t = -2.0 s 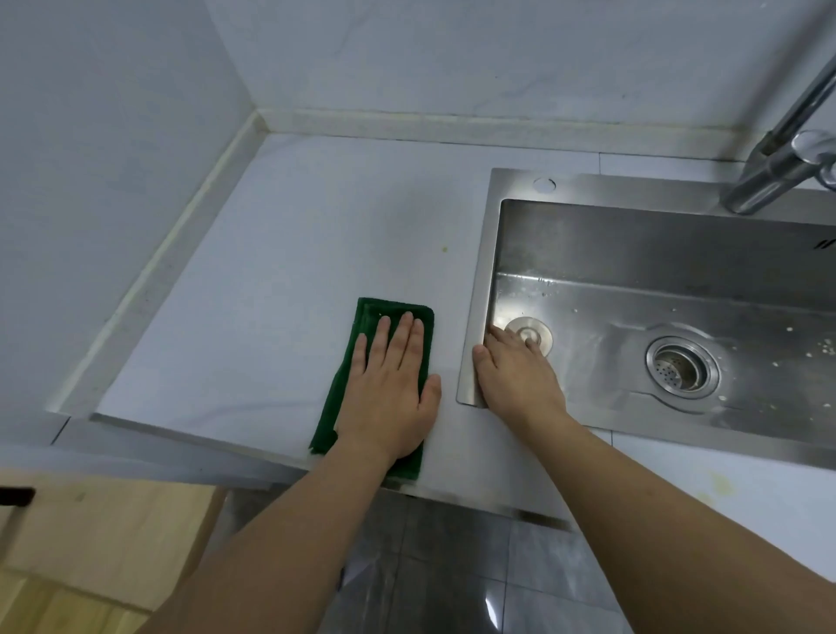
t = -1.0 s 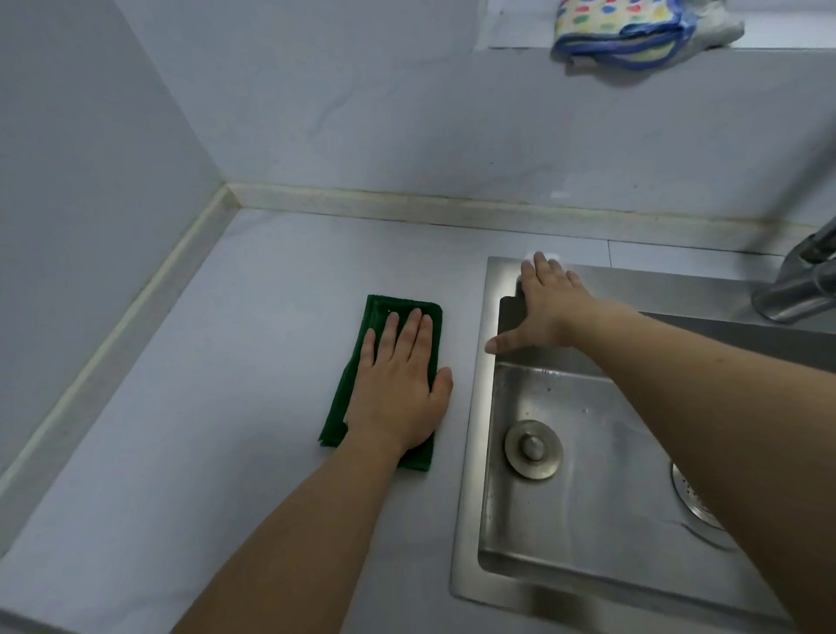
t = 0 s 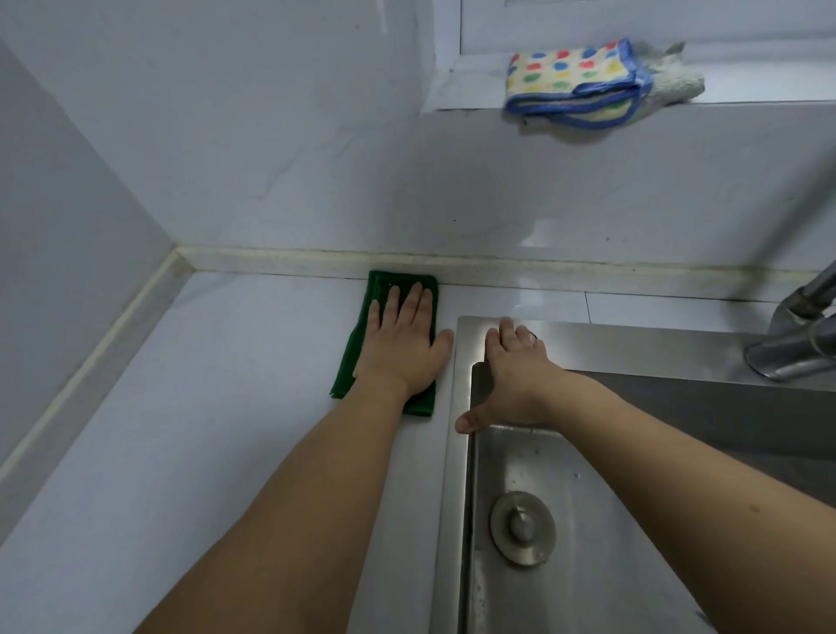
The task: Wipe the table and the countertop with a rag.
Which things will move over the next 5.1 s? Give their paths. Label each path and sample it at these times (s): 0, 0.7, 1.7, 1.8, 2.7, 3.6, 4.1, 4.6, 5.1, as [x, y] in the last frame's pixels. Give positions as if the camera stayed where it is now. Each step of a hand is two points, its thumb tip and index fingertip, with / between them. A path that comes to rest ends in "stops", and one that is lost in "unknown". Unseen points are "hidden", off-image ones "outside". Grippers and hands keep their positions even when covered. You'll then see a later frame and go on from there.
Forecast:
green folded rag: [389, 342] [411, 345] [414, 343] [414, 343] [410, 389] outside outside outside outside
left hand: [444, 325]/[424, 284] [449, 325]/[444, 284] [451, 323]/[441, 280] [451, 323]/[440, 281] [446, 372]/[434, 326] outside/[399, 625] outside outside outside
right hand: [453, 423]/[489, 321] [453, 424]/[489, 323] [456, 423]/[491, 321] [456, 423]/[491, 322] [465, 490]/[499, 397] outside outside outside outside

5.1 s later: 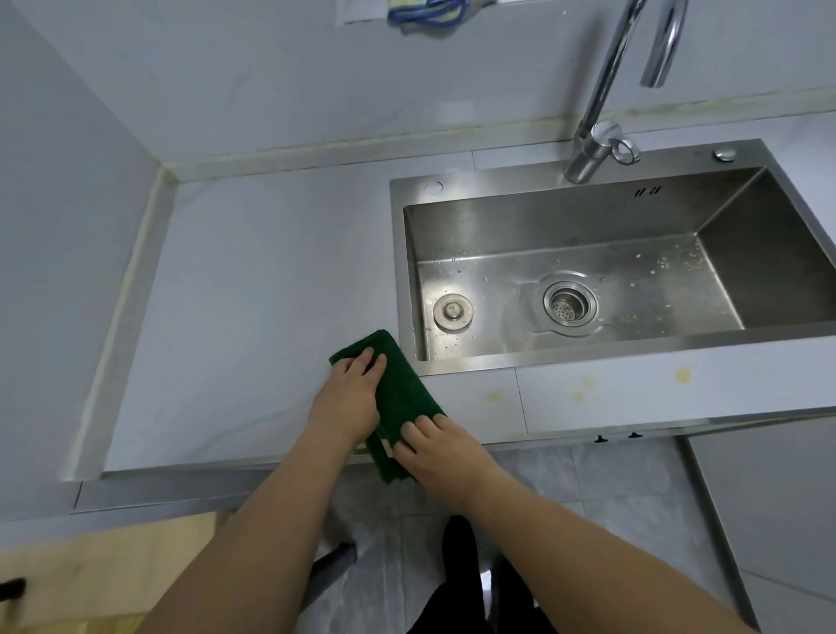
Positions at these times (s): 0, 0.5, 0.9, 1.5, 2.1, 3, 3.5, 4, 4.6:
green folded rag: [389, 403] [428, 412] [432, 412] [515, 400] [565, 393] [697, 383] [678, 380] [722, 374] outside
left hand: [368, 401]/[381, 345] [398, 436]/[394, 379] [389, 447]/[400, 385] [491, 433]/[482, 381] [531, 436]/[528, 380] [677, 416]/[656, 369] [639, 427]/[638, 372] [705, 405]/[680, 371] outside
right hand: [422, 477]/[406, 453] [479, 437]/[472, 430] [456, 448]/[444, 401] [558, 420]/[530, 380] [591, 418]/[572, 399] [737, 401]/[699, 360] [713, 397]/[675, 356] [765, 391]/[726, 352] outside

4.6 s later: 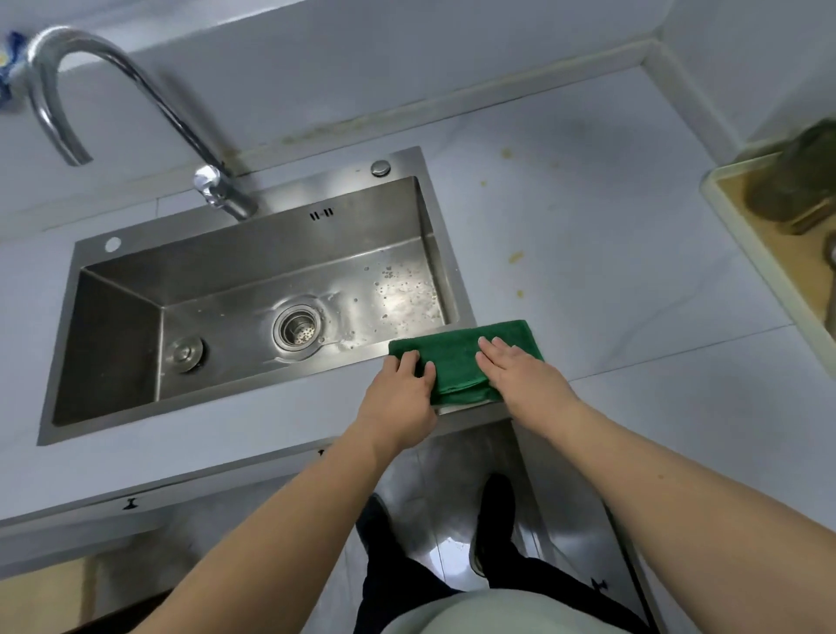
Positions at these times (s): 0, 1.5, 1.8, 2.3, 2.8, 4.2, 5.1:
green folded rag: [464, 362] [231, 320] [81, 304] [73, 217] [116, 217] [179, 198] [164, 280]
left hand: [432, 397]/[429, 353] [173, 314]/[161, 314] [23, 301]/[19, 297] [20, 212]/[21, 208] [84, 252]/[87, 220] [132, 214]/[149, 200] [122, 271]/[138, 275]
right hand: [510, 374]/[474, 337] [277, 288]/[267, 272] [115, 272]/[105, 259] [105, 191]/[114, 178] [124, 237]/[127, 207] [209, 238]/[213, 212] [194, 262]/[194, 268]

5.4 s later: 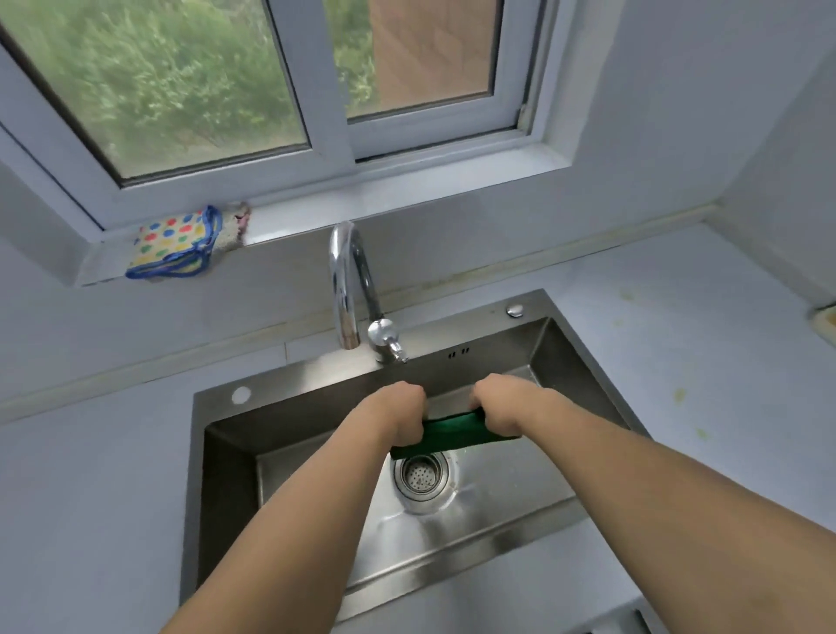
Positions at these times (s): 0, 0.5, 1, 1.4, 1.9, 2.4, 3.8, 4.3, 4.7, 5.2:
green folded rag: [452, 433] [536, 348] [459, 283] [445, 302] [479, 293] [582, 261] [636, 252] [612, 290] [636, 280] [720, 252]
left hand: [406, 425]/[412, 431] [494, 339]/[497, 344] [428, 290]/[428, 293] [435, 319]/[424, 319] [456, 315]/[453, 303] [556, 276]/[556, 279] [614, 263]/[612, 259] [588, 310]/[585, 296] [615, 296]/[611, 304] [721, 265]/[713, 273]
right hand: [494, 410]/[479, 418] [578, 332]/[555, 341] [484, 279]/[465, 275] [476, 320]/[459, 306] [508, 302]/[487, 286] [617, 269]/[588, 256] [664, 261]/[643, 252] [649, 298]/[621, 285] [671, 290]/[644, 274] [746, 270]/[732, 256]

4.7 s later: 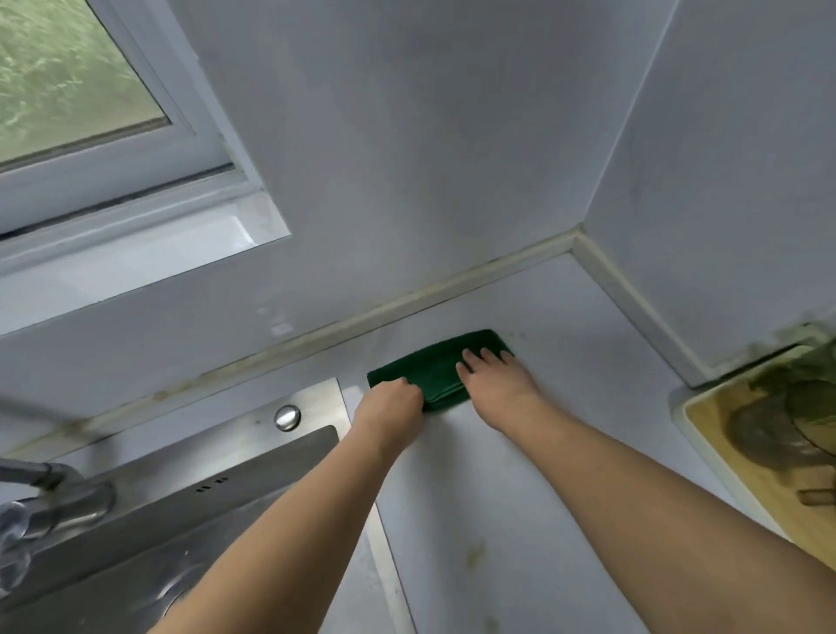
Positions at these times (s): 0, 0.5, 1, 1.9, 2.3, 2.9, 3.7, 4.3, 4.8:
green folded rag: [439, 370] [567, 310] [598, 352] [428, 457] [448, 465] [598, 409] [519, 487] [466, 544] [636, 497]
left hand: [399, 403]/[405, 407] [559, 336]/[554, 343] [574, 386]/[575, 368] [385, 515]/[395, 481] [411, 515]/[416, 505] [579, 454]/[575, 444] [474, 540]/[484, 496] [432, 609]/[433, 581] [605, 544]/[598, 548]
right hand: [483, 384]/[459, 353] [600, 334]/[590, 308] [635, 375]/[619, 342] [467, 483]/[455, 440] [487, 493]/[476, 440] [650, 442]/[624, 394] [566, 509]/[543, 467] [518, 570]/[494, 511] [708, 532]/[654, 472]

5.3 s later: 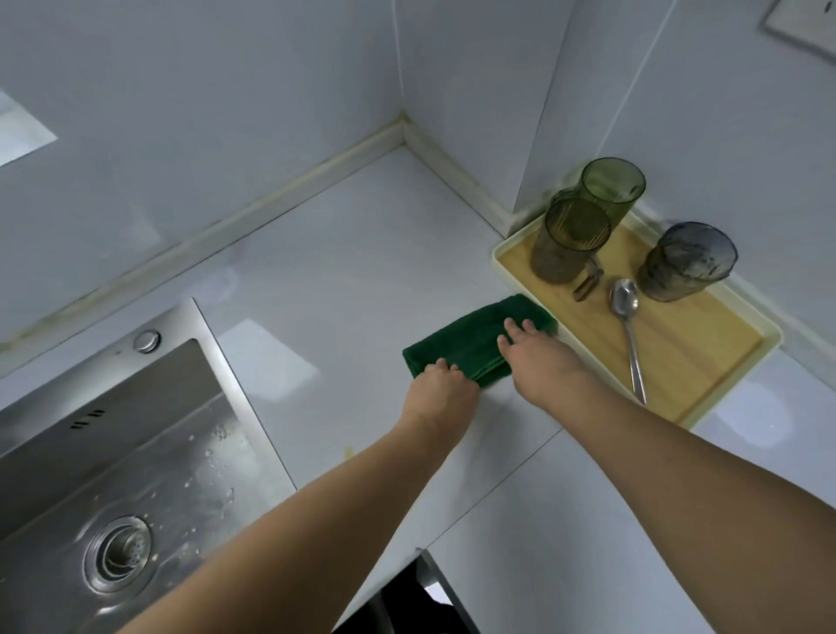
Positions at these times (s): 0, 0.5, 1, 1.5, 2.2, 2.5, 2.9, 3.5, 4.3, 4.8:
green folded rag: [477, 341] [348, 437] [346, 439] [375, 454] [506, 375] [537, 414] [447, 498] [449, 527] [634, 452] [591, 510]
left hand: [450, 387]/[453, 376] [300, 496]/[318, 459] [308, 498]/[317, 473] [338, 510]/[348, 499] [486, 424]/[486, 418] [509, 466]/[510, 456] [415, 568]/[415, 535] [404, 588]/[408, 541] [568, 437]/[602, 407] [509, 486]/[558, 460]
right hand: [531, 358]/[501, 325] [395, 446]/[381, 421] [387, 453]/[379, 426] [434, 458]/[398, 420] [575, 387]/[526, 353] [599, 423]/[552, 388] [506, 505]/[465, 463] [517, 561]/[477, 497] [655, 516]/[661, 463] [615, 592]/[619, 520]

